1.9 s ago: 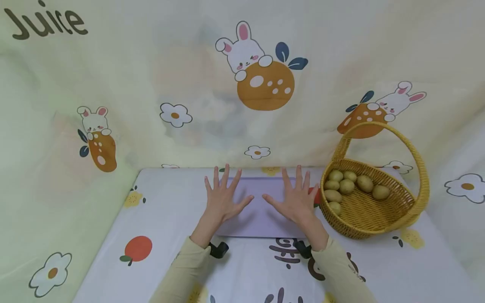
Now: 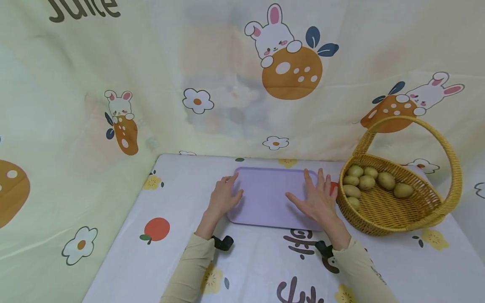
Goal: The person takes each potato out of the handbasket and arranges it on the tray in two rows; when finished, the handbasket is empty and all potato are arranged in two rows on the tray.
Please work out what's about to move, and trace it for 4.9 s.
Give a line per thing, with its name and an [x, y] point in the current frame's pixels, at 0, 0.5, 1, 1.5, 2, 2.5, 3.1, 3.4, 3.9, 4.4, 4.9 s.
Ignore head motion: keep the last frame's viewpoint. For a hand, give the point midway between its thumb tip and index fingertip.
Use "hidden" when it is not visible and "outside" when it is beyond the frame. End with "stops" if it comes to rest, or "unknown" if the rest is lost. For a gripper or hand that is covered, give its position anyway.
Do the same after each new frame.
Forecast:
small yellow potato: [353, 203] [353, 203] [353, 202] [353, 202] [353, 201] [353, 202] [353, 195] [351, 185] [309, 174] [269, 181] [253, 183]

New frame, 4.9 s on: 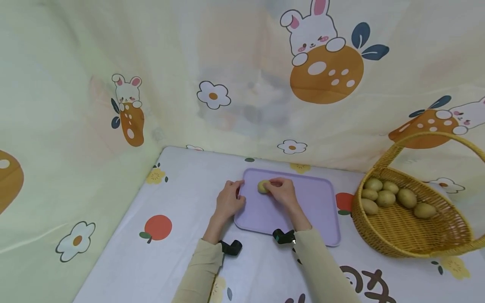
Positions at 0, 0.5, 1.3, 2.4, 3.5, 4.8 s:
small yellow potato: [369, 206] [369, 206] hidden [371, 207] [375, 209] [303, 185]
right hand: [274, 183] [277, 182] [355, 176] [383, 205] [383, 206] [313, 179]

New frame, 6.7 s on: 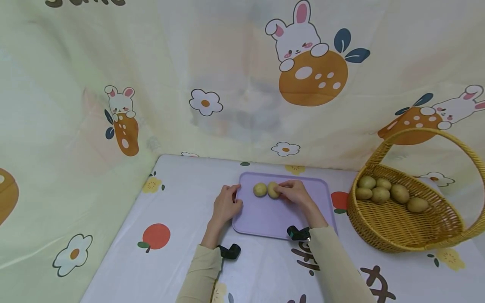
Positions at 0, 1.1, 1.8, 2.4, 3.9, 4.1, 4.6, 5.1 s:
small yellow potato: [380, 194] [380, 194] [381, 195] [381, 195] [379, 203] [379, 203] [378, 198] [370, 189]
right hand: [284, 187] [297, 184] [367, 174] [390, 189] [387, 201] [387, 199] [386, 194] [377, 187]

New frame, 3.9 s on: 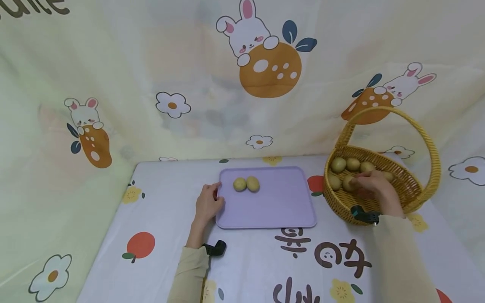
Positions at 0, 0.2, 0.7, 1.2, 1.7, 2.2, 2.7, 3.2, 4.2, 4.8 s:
small yellow potato: [349, 183] [349, 182] [347, 178] [339, 170] [319, 165] [291, 168] [272, 180] [267, 181] stops
right hand: [357, 180] [356, 178] [354, 174] [345, 168] [327, 162] [300, 165] [281, 177] [277, 178] [280, 176] [308, 159]

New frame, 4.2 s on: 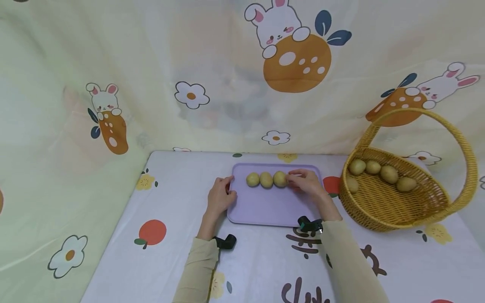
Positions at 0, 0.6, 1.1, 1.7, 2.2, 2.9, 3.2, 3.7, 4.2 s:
small yellow potato: [352, 184] [352, 184] [352, 184] [352, 184] [352, 185] [358, 168] [327, 166] [298, 181] [294, 184]
right hand: [295, 174] [327, 159] [359, 165] unknown

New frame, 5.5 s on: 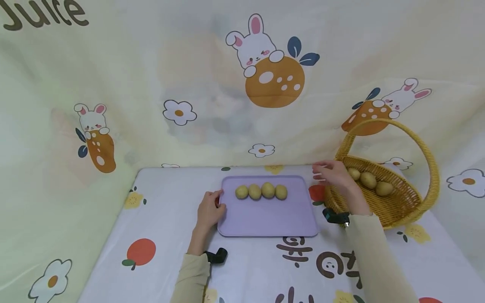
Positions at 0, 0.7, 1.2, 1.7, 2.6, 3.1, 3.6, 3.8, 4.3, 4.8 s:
small yellow potato: hidden [338, 174] [338, 174] [335, 181] [336, 171] [325, 171] [304, 178] [290, 184] [267, 191] [251, 201]
right hand: [318, 166] [347, 168] [346, 168] [342, 178] [343, 168] [332, 167] [313, 173] [301, 177] [278, 184] [262, 195]

